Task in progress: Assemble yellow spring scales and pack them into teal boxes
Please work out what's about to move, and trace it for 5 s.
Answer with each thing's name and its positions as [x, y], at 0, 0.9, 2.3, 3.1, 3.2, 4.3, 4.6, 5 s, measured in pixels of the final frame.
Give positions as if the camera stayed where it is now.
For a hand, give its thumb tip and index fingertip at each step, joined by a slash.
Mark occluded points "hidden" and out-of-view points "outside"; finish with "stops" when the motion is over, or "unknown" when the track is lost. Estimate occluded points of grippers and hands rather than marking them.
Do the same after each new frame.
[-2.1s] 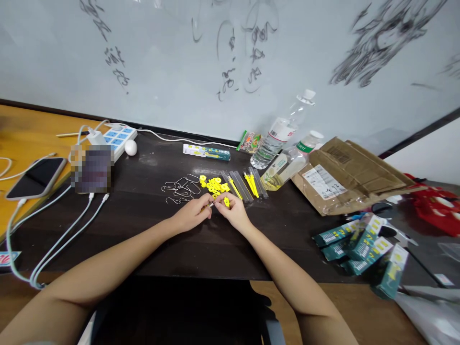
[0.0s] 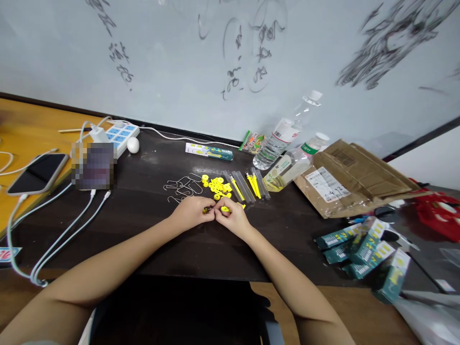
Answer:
yellow scale rod with spring and hook: [207, 209] hidden hidden hidden hidden hidden hidden [194, 213]
short yellow plastic stem: [225, 209] hidden [214, 203] [218, 202] [218, 203] [216, 205] [221, 211] [221, 208]
left hand: [211, 211]/[212, 213] [208, 207]/[208, 211] [209, 203]/[209, 204] [212, 204]/[215, 200] [212, 203]/[216, 200] [212, 204]/[213, 204] stops

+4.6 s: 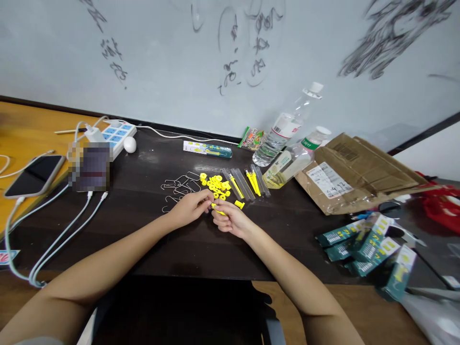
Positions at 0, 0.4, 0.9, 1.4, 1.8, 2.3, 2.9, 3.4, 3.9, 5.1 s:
short yellow plastic stem: [218, 210] [219, 206] [222, 200] [221, 196] [211, 189] [205, 185] hidden hidden [203, 182] [219, 199]
left hand: [210, 203]/[212, 205] [212, 202]/[210, 202] [211, 198]/[210, 203] [216, 200]/[215, 209] [210, 192]/[205, 192] [205, 188]/[205, 184] [205, 187]/[199, 187] [207, 186]/[201, 189] [206, 185]/[200, 188] [217, 205]/[212, 204]
right hand: [214, 207]/[218, 208] [213, 206]/[217, 207] [218, 201]/[218, 202] [223, 197]/[223, 189] [238, 187]/[239, 182] [254, 182]/[251, 179] [241, 187]/[240, 187] [235, 190]/[241, 192] [235, 190]/[242, 194] [239, 184]/[237, 176]

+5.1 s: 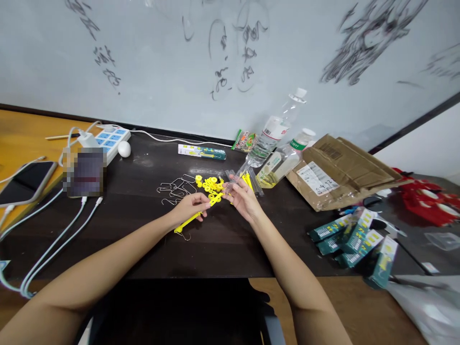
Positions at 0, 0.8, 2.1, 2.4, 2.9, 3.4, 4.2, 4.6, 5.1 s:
yellow scale rod with spring and hook: [193, 218] [192, 219] [200, 215] [213, 199] [225, 194] stops
short yellow plastic stem: [215, 200] [212, 202] [229, 195] [243, 186] [249, 182] [253, 180] [251, 175] stops
clear plastic tube: [236, 181] [235, 189] [237, 190] [253, 181] [259, 178] [255, 178] [240, 183] stops
left hand: [213, 206]/[209, 206] [205, 205]/[204, 200] [211, 198]/[211, 190] [207, 193]/[210, 210] [211, 200]/[207, 213] [212, 202]/[212, 211] [214, 205]/[211, 213] [215, 207]/[212, 215] [216, 207]/[214, 216]
right hand: [233, 185]/[232, 178] [220, 199]/[219, 194] [220, 204]/[221, 197] [232, 192]/[236, 186] [238, 188]/[243, 183] [237, 188]/[240, 184] [223, 194]/[222, 194] [222, 197]/[221, 196] [221, 199]/[221, 198]

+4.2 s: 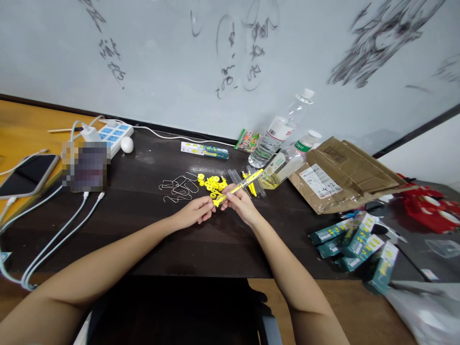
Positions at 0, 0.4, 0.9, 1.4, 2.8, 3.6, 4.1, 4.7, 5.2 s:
yellow scale rod with spring and hook: [229, 193] [230, 194] [231, 194] [230, 194] [225, 196] [194, 177] [196, 185] stops
short yellow plastic stem: [254, 175] [255, 175] [254, 175] [252, 174] [253, 187] [219, 159] [226, 182] stops
clear plastic tube: [244, 183] [242, 185] [241, 186] [240, 185] [237, 191] [206, 169] [210, 183] stops
small yellow ring nut: hidden hidden hidden hidden hidden [220, 197] [214, 194] [236, 184] [234, 184]
left hand: [216, 204]/[213, 212] [218, 206]/[214, 214] [218, 206]/[216, 215] [217, 206]/[213, 214] [213, 202]/[207, 210] [185, 175]/[186, 189] [188, 177]/[183, 190] stops
right hand: [226, 193]/[224, 193] [225, 196]/[224, 195] [223, 198]/[223, 197] [222, 197]/[222, 197] [218, 197]/[219, 196] [220, 198]/[216, 195] [217, 196]/[218, 196] [239, 183]/[241, 184] [237, 185]/[236, 184]

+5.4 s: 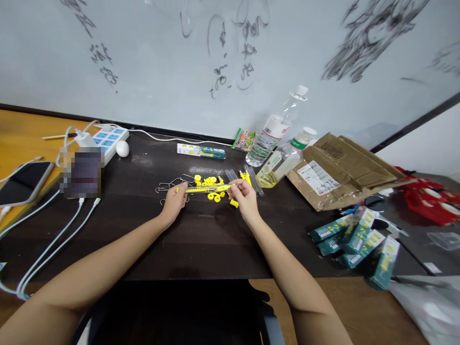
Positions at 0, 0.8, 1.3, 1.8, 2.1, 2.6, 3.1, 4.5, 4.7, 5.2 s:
yellow scale rod with spring and hook: [195, 190] [195, 189] [189, 182] [190, 184] [190, 184] [192, 186] [194, 188] [195, 191] [195, 191] [194, 188]
short yellow plastic stem: [223, 188] [222, 187] [219, 174] [220, 178] [221, 177] [223, 181] [224, 188] [223, 193] [222, 193] hidden
clear plastic tube: [208, 189] [207, 188] [202, 178] [203, 181] [203, 181] [205, 184] [207, 188] [208, 192] [207, 192] [206, 187]
yellow plastic end cap: [234, 203] [235, 202] [235, 202] [227, 200] [222, 198] [225, 196] [232, 194] [234, 194] [233, 194] [230, 186]
left hand: [188, 182]/[182, 193] [187, 181]/[181, 192] [179, 178]/[174, 190] [180, 179]/[175, 191] [181, 179]/[176, 191] [181, 180]/[177, 191] [184, 182]/[180, 191] [185, 184]/[184, 191] [185, 185]/[184, 191] [185, 181]/[179, 191]
right hand: [232, 185]/[230, 185] [231, 186]/[231, 187] [234, 203]/[235, 199] [232, 199]/[231, 198] [220, 204]/[221, 197] [218, 198]/[222, 196] [222, 197]/[233, 191] [233, 194]/[233, 195] [230, 196]/[230, 194] [235, 185]/[237, 183]

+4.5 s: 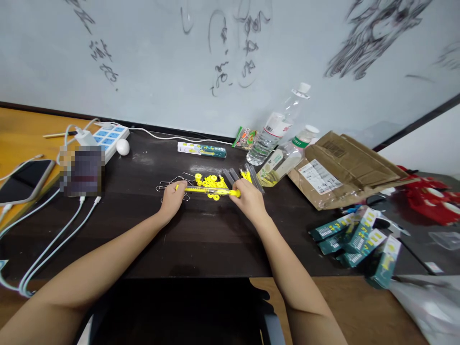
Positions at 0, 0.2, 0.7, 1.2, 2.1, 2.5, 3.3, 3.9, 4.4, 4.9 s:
yellow plastic end cap: [235, 193] [233, 193] [230, 184] [229, 182] [232, 183] [231, 188] [232, 184] stops
right hand: [233, 193]/[234, 193] [230, 194]/[230, 193] [236, 184]/[237, 182] [234, 185]/[233, 179] [236, 184]/[238, 183] [235, 183]/[240, 191] [233, 187]/[236, 182] stops

